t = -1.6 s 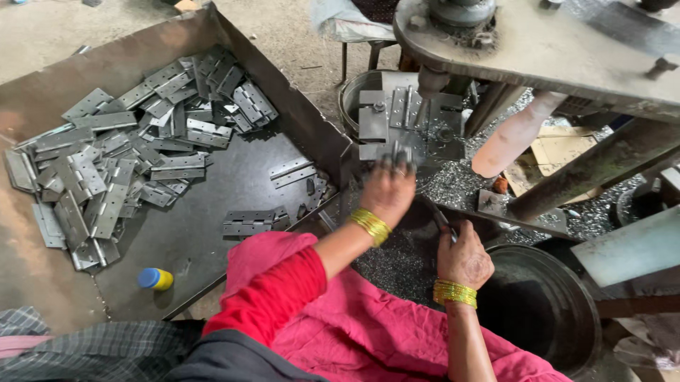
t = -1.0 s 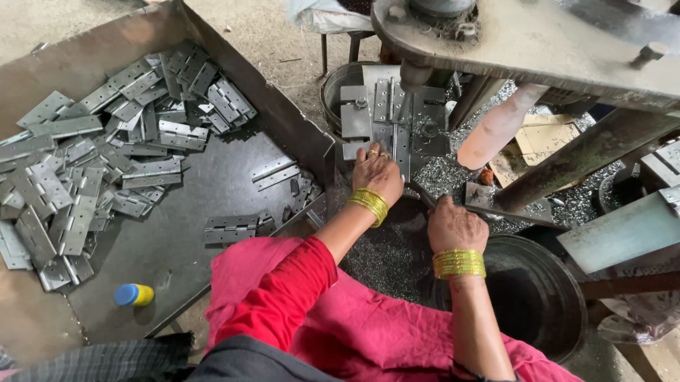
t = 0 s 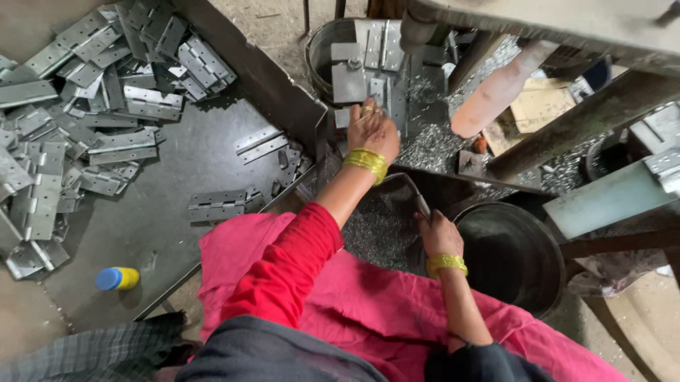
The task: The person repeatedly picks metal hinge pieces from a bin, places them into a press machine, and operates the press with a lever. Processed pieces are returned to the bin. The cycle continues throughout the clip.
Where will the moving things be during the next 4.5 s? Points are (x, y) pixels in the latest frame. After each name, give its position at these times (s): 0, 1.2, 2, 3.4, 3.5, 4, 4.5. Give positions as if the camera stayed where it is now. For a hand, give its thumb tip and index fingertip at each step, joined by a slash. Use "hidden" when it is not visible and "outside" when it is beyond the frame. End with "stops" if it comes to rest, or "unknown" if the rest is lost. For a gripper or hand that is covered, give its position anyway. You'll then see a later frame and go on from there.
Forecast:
bent metal press lever: (413, 190) (417, 169) (414, 189) (433, 170) (433, 170) (422, 176) (412, 177)
steel hinge: (385, 100) (385, 83) (386, 58) (421, 162) (422, 164) (403, 157) (384, 105)
left hand: (386, 137)/(380, 131) (371, 80)/(384, 75) (385, 76)/(384, 69) (420, 171)/(409, 151) (426, 168)/(414, 152) (389, 162)/(385, 151) (386, 138)/(390, 123)
right hand: (416, 206)/(431, 215) (426, 187)/(444, 198) (418, 208)/(433, 219) (428, 178)/(430, 167) (429, 179)/(432, 167) (436, 173)/(437, 169) (420, 186)/(426, 181)

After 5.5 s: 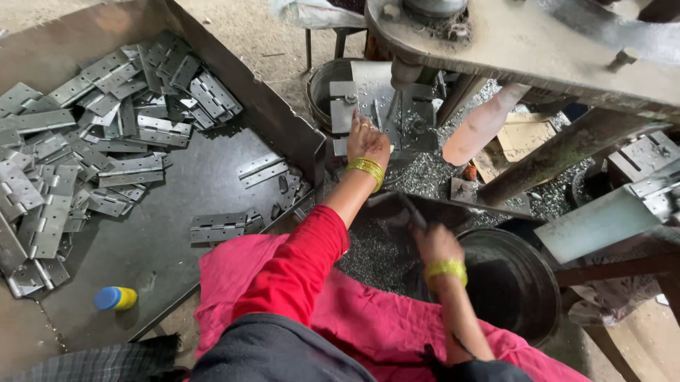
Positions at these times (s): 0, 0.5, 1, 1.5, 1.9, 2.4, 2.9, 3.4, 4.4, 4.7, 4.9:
steel hinge: (377, 118) (380, 106) (379, 96) (373, 90) (373, 90) (373, 90) (373, 90) (373, 90) (373, 90) hidden hidden
steel hinge: (218, 228) (218, 228) (218, 228) (218, 228) (234, 212) (257, 190) (375, 123) (378, 125) (378, 106) stops
left hand: (371, 145)/(367, 144) (368, 130)/(364, 113) (372, 119)/(368, 107) (284, 180)/(286, 173) (231, 215)/(230, 204) (251, 200)/(250, 189) (378, 160)/(366, 145) (371, 152)/(366, 150) (379, 131)/(372, 120) (375, 129)/(370, 119) (372, 120)/(367, 110)
right hand: (413, 225)/(428, 235) (409, 230)/(422, 241) (407, 234)/(418, 245) (427, 211)/(438, 212) (433, 217)/(442, 216) (423, 216)/(434, 210) (416, 217)/(426, 214) (408, 232)/(420, 236) (413, 226)/(428, 238) (409, 228)/(423, 238) (412, 224)/(426, 234)

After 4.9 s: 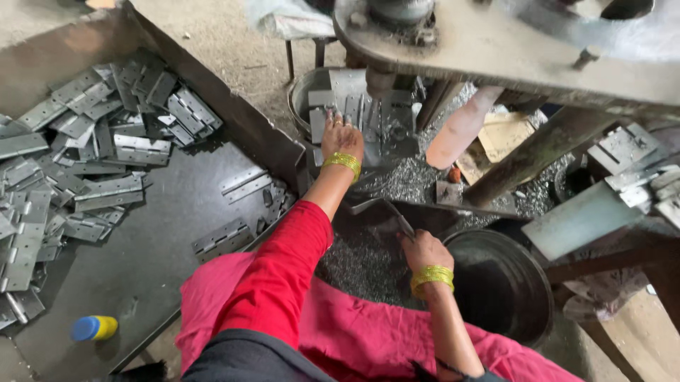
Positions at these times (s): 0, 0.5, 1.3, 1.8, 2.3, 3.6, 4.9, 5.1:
steel hinge: (360, 112) (358, 103) (367, 169) (359, 147) (362, 137) (357, 114) (360, 107) (359, 103)
left hand: (354, 129)/(349, 119) (353, 123)/(346, 110) (356, 179)/(359, 166) (359, 154)/(351, 151) (362, 153)/(356, 147) (358, 137)/(354, 135) (349, 122)/(345, 109) (349, 123)/(346, 112)
right hand: (400, 231)/(415, 240) (400, 230)/(414, 241) (398, 209)/(410, 214) (397, 215)/(406, 217) (395, 236)/(410, 245) (396, 230)/(413, 241) (396, 235)/(409, 243) (395, 237)/(409, 245)

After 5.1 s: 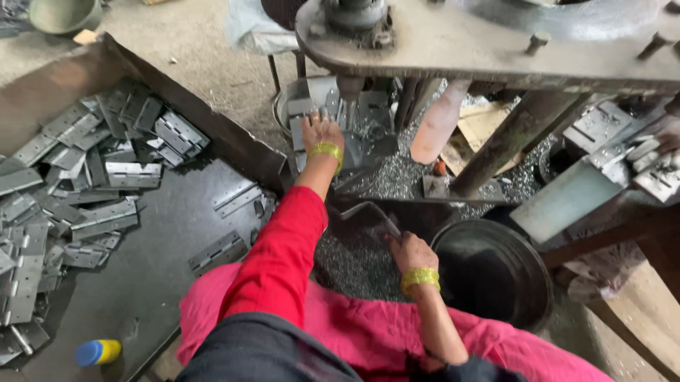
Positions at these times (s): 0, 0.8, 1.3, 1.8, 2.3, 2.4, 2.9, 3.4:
steel hinge: (218, 254) (218, 254) (216, 230) (216, 229) (212, 232) (221, 244) (211, 243) (309, 158)
left hand: (332, 128)/(328, 118) (222, 188)/(219, 179) (224, 241)/(209, 221) (230, 245)/(210, 216) (232, 235)/(214, 221) (228, 235)/(207, 226) (203, 241)/(201, 235) (299, 167)/(307, 159)
right hand: (387, 235)/(402, 242) (399, 216)/(413, 216) (405, 217)/(422, 213) (398, 216)/(415, 215) (398, 216)/(413, 211) (397, 216)/(413, 211) (394, 214)/(410, 208) (392, 215)/(407, 210)

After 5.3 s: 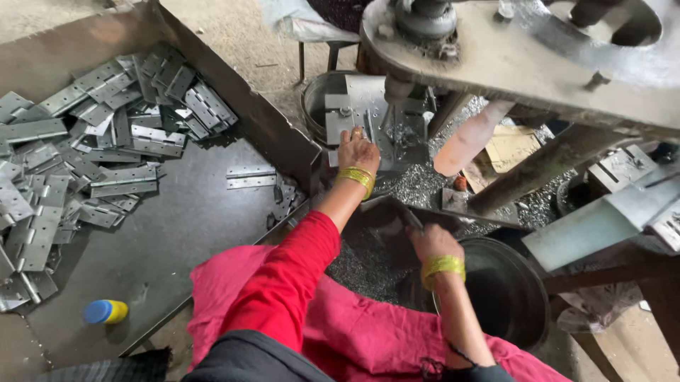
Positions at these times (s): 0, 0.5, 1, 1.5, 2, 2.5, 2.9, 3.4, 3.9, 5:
steel hinge: (369, 129) (373, 114) (375, 131) (382, 122) (371, 146) (375, 142) (374, 140) (370, 127) (373, 115) (369, 108)
left hand: (362, 140)/(362, 133) (338, 112)/(336, 95) (367, 163)/(363, 144) (384, 147)/(381, 138) (373, 163)/(370, 159) (371, 168)/(369, 155) (371, 168)/(369, 165) (367, 150)/(364, 147) (371, 144)/(366, 142) (363, 126)/(360, 120)
right hand: (408, 229)/(424, 239) (406, 230)/(422, 242) (406, 223)/(422, 232) (403, 224)/(418, 228) (405, 224)/(420, 231) (403, 236)/(417, 249) (405, 233)/(420, 242) (403, 237)/(417, 250) (402, 244)/(413, 255) (414, 238)/(429, 246)

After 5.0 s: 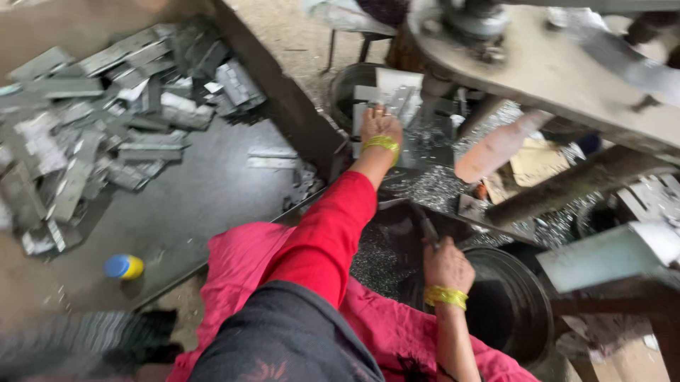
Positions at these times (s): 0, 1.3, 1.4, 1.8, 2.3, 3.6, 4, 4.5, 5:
steel hinge: (272, 158) (263, 169) (265, 168) (261, 178) (378, 170) (398, 153) (398, 153) (392, 165) (392, 165)
left hand: (390, 121)/(387, 115) (259, 190)/(242, 163) (259, 187)/(242, 160) (255, 191)/(245, 175) (353, 143)/(361, 135) (391, 175)/(391, 153) (393, 161)/(393, 141) (396, 101)/(396, 92) (397, 95)/(403, 73)
right hand: (426, 240)/(441, 250) (430, 235)/(443, 238) (430, 235)/(443, 237) (429, 235)/(442, 237) (423, 232)/(435, 232) (422, 238)/(435, 247) (423, 234)/(435, 244) (418, 239)/(430, 249) (418, 246)/(428, 255)

